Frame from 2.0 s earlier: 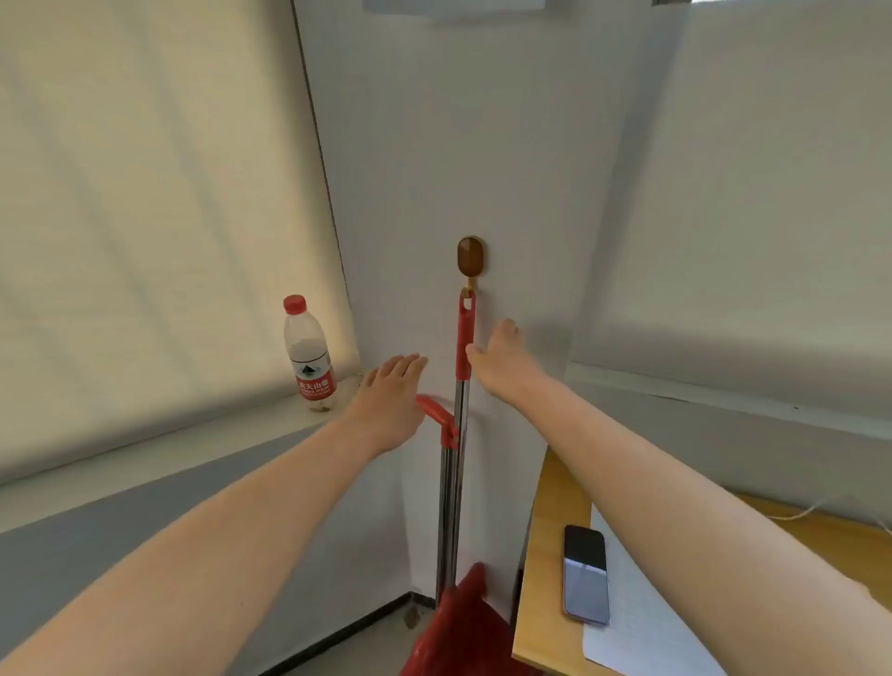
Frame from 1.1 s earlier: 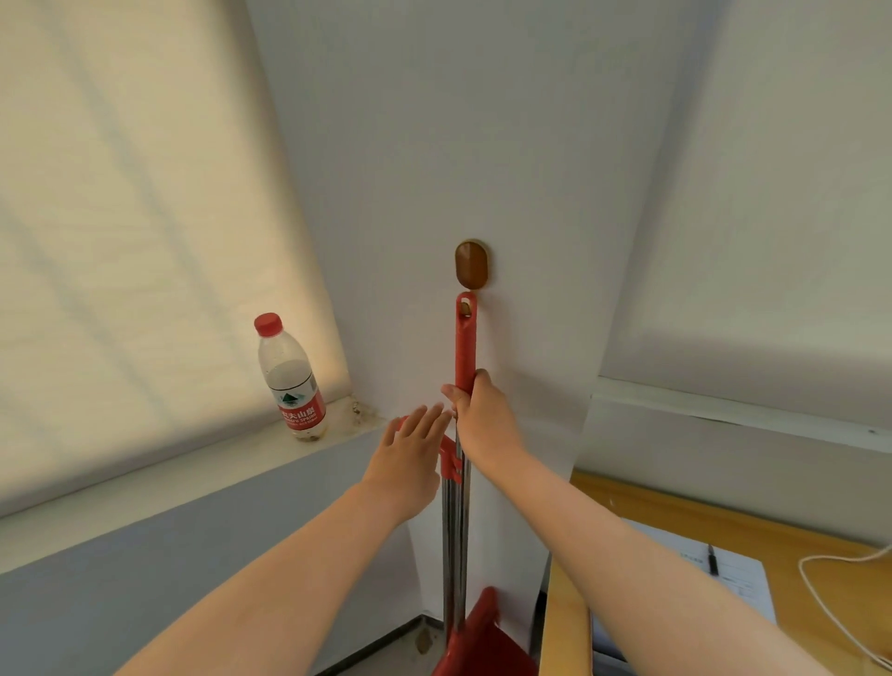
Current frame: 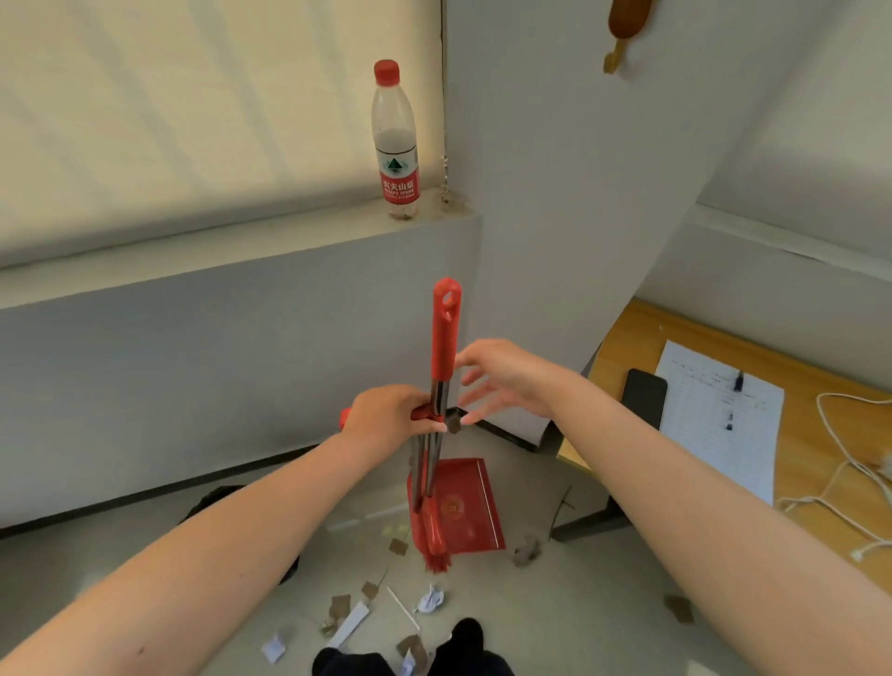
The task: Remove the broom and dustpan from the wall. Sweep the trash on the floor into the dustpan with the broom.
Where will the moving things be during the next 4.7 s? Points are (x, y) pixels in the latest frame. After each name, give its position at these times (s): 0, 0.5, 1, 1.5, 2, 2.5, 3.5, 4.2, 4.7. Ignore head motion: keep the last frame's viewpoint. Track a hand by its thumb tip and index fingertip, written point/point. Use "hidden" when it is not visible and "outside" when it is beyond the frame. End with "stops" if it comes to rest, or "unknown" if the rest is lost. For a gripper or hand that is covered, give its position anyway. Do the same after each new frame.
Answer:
red broom with metal pole: (436, 432) (339, 533) (226, 592) outside outside outside outside outside outside
red long-handled dustpan: (463, 505) (409, 536) (366, 555) (348, 590) (398, 596) (316, 619) outside (169, 672) (180, 660)
left hand: (448, 427)/(431, 417) (351, 513)/(333, 522) (264, 594)/(245, 579) (220, 673)/(220, 638) outside outside outside outside outside
right hand: (456, 368)/(447, 369) (331, 514)/(331, 505) (225, 597)/(223, 613) outside outside outside outside outside outside

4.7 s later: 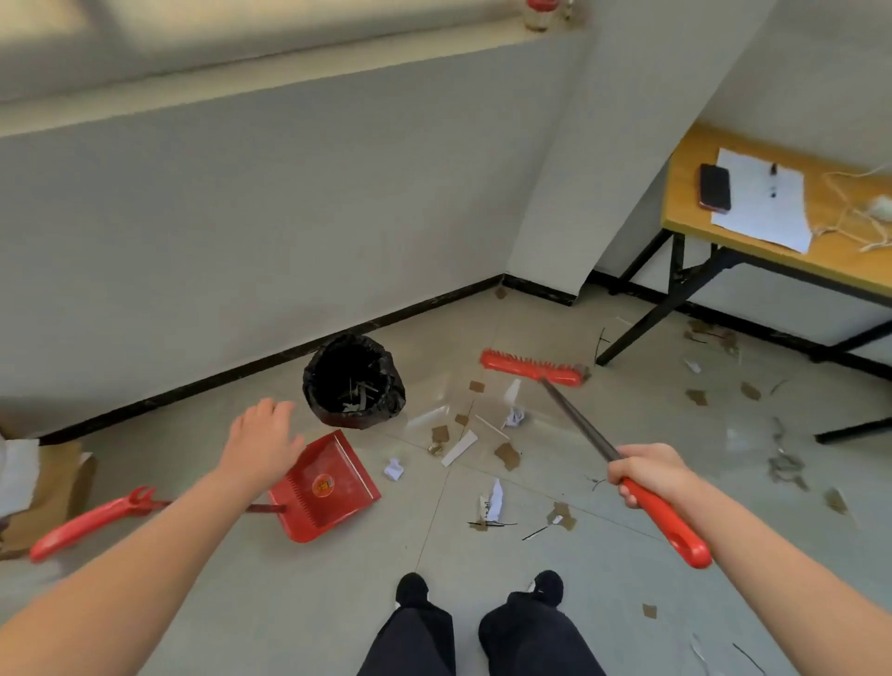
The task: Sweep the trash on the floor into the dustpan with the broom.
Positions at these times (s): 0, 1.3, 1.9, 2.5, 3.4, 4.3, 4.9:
red broom with metal pole: (592, 435) (573, 350) (548, 323) (600, 419) (607, 459) (791, 475) (786, 439)
paper and cardboard scraps: (481, 460) (481, 460) (481, 460) (503, 453) (487, 451) (489, 474) (489, 474)
left hand: (296, 434)/(290, 406) (473, 389)/(494, 377) (478, 368)/(496, 362) (513, 334)/(520, 335) (459, 355)/(464, 358) (540, 337)/(545, 340) (307, 457)/(270, 437)
right hand: (616, 490)/(608, 476) (592, 385)/(588, 367) (560, 352)/(561, 343) (635, 457)/(624, 444) (635, 504)/(620, 484) (822, 534)/(809, 511) (841, 492)/(822, 479)

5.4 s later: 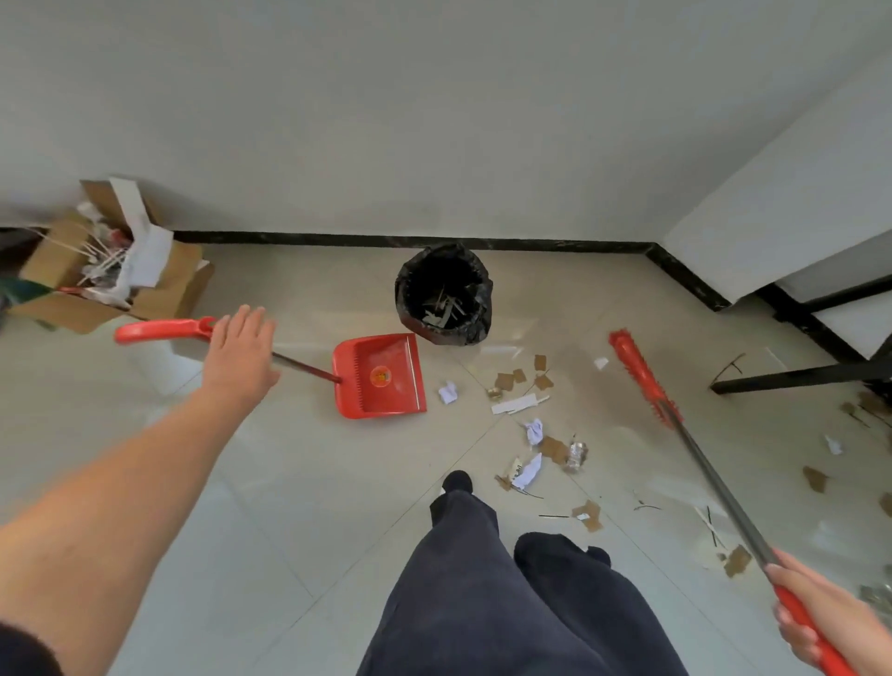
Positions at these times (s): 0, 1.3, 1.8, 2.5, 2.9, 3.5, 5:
red broom with metal pole: (728, 499) (890, 614) outside outside outside outside outside
red long-handled dustpan: (379, 376) (418, 405) (437, 400) (624, 397) (662, 423) (676, 431) (674, 433)
left hand: (278, 379)/(271, 321) (354, 384)/(341, 368) (445, 397)/(453, 378) (807, 403)/(782, 393) outside outside outside
right hand: (769, 578)/(758, 540) outside/(888, 670) outside outside outside outside outside

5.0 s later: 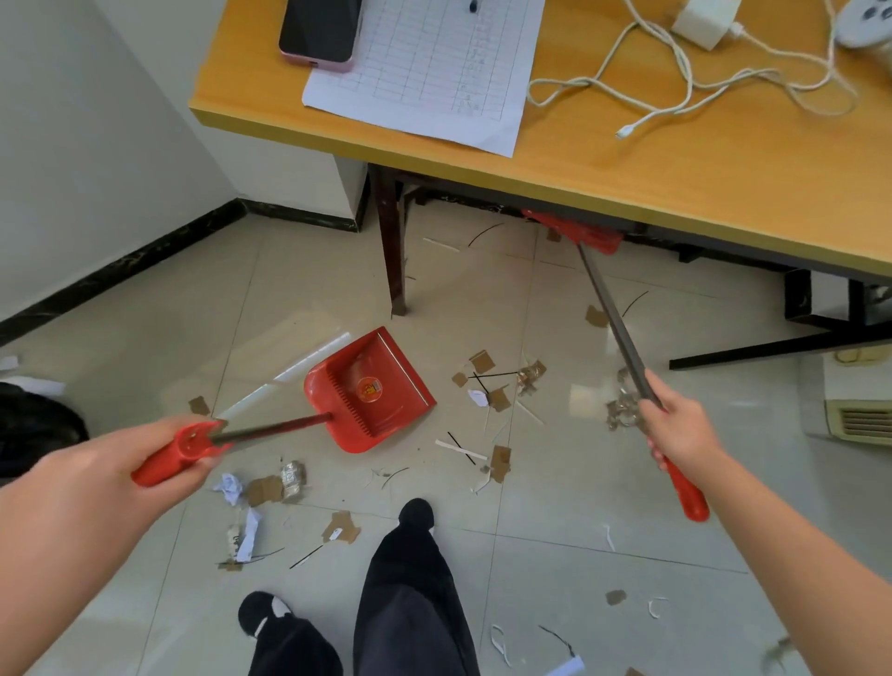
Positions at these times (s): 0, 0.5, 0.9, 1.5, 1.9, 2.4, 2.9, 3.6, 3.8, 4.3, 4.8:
red broom with metal pole: (620, 334) (559, 298) (522, 387) (533, 442) (576, 320) (581, 297) (582, 401) (731, 383) (708, 382) (654, 513) (861, 643)
red long-handled dustpan: (368, 390) (365, 401) (324, 436) (274, 465) (295, 451) (330, 404) (361, 414) (392, 468) (438, 443) (535, 438) (558, 507)
left hand: (213, 459)/(211, 423) (222, 433)/(212, 409) (217, 426)/(202, 422) (200, 450)/(195, 444) (230, 416)/(220, 404) (251, 395)/(235, 402) (308, 399)/(299, 394) (335, 400)/(303, 397) (381, 385)/(355, 377) (482, 388)/(478, 363) (463, 422)/(462, 399)
right hand: (648, 409)/(640, 370) (582, 356)/(579, 328) (563, 447)/(546, 412) (590, 535)/(574, 478) (615, 365)/(615, 335) (614, 335)/(616, 314) (625, 466)/(610, 430) (772, 468)/(752, 435) (732, 433)/(715, 425) (679, 591)/(657, 576) outside

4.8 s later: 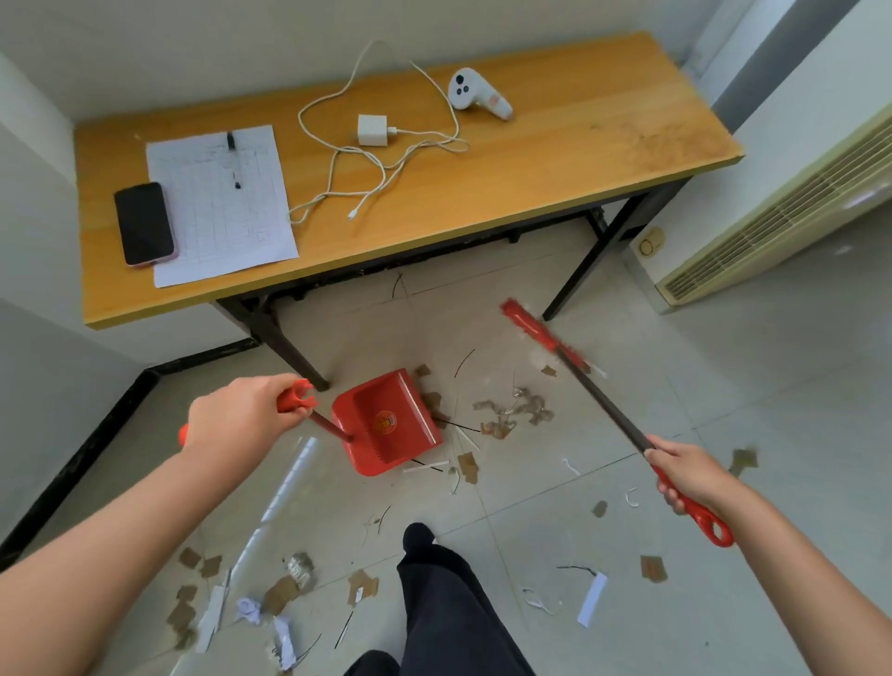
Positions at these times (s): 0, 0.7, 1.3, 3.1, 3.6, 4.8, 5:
red broom with metal pole: (613, 411) (569, 413) (411, 492) (197, 598) outside outside outside
red long-handled dustpan: (386, 421) (386, 412) (230, 519) outside outside outside outside
paper and cardboard scraps: (279, 595) (279, 595) (279, 595) (279, 595) (256, 653) (255, 660) (259, 661)
left hand: (308, 403)/(305, 393) (276, 432)/(281, 404) (98, 545)/(101, 521) outside outside outside outside
right hand: (654, 456)/(642, 435) (572, 453)/(561, 448) (427, 551)/(423, 531) (236, 645)/(231, 625) outside outside outside

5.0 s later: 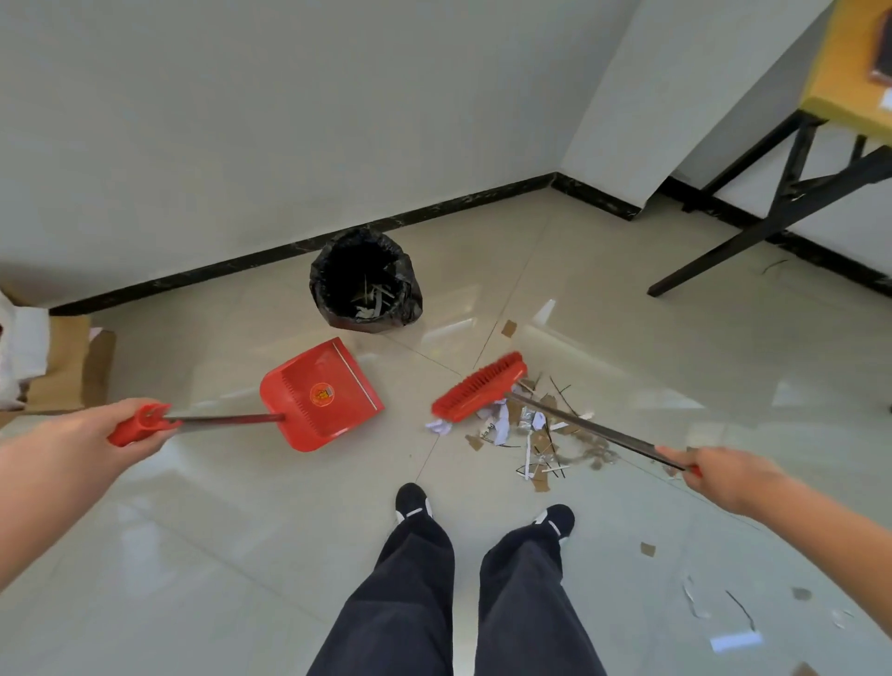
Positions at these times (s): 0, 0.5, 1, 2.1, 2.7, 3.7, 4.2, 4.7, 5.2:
red broom with metal pole: (592, 426) (689, 486) outside outside outside outside outside outside outside
red long-handled dustpan: (321, 394) (408, 423) (677, 467) outside outside outside outside outside (864, 625)
left hand: (151, 441)/(143, 421) (299, 409)/(297, 394) (654, 406)/(651, 382) outside outside outside outside outside (838, 524)/(844, 499)
right hand: (688, 467)/(649, 443) (788, 595)/(754, 542) outside outside outside outside outside outside outside

